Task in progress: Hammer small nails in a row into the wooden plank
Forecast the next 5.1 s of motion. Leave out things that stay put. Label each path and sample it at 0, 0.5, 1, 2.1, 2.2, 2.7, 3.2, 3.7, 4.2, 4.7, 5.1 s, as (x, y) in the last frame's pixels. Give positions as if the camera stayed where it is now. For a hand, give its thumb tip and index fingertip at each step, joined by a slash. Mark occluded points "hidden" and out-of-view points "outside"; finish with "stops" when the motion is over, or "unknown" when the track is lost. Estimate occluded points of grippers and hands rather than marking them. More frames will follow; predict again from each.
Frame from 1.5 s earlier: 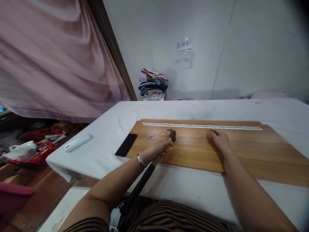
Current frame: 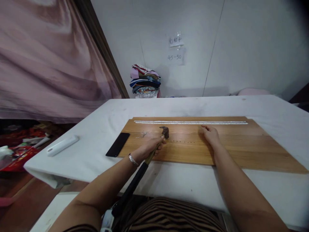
claw hammer with black grip: (145, 164) (145, 165) (146, 165) (146, 165) (146, 165) (146, 165) (146, 165) (148, 163) (181, 147) (194, 158) (196, 159)
left hand: (164, 135)/(165, 144) (164, 136)/(164, 144) (165, 135)/(165, 143) (165, 136)/(166, 144) (165, 136)/(166, 144) (165, 136)/(166, 144) (165, 136)/(165, 144) (164, 132)/(167, 140) (171, 116)/(176, 123) (174, 135)/(181, 141) (164, 141)/(165, 145)
right hand: (203, 129)/(201, 126) (203, 129)/(200, 126) (203, 128)/(201, 126) (204, 129)/(201, 126) (204, 129)/(201, 126) (204, 129)/(201, 126) (204, 129)/(201, 126) (199, 128)/(196, 126) (182, 137)/(179, 137) (179, 141)/(179, 143) (178, 146)/(179, 147)

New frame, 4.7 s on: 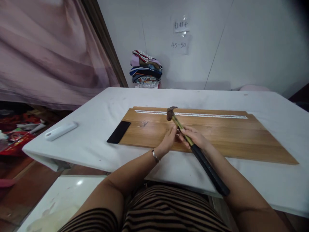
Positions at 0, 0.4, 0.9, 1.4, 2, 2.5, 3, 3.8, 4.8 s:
claw hammer with black grip: (194, 147) (196, 147) (192, 150) (188, 159) (186, 158) stops
left hand: (175, 125)/(181, 131) (164, 131)/(166, 134) (176, 129)/(177, 134) (178, 134)/(180, 137) stops
right hand: (181, 130)/(180, 132) (180, 134)/(180, 136) (177, 135)/(176, 136) (175, 137)/(178, 142) (172, 136)/(176, 144) stops

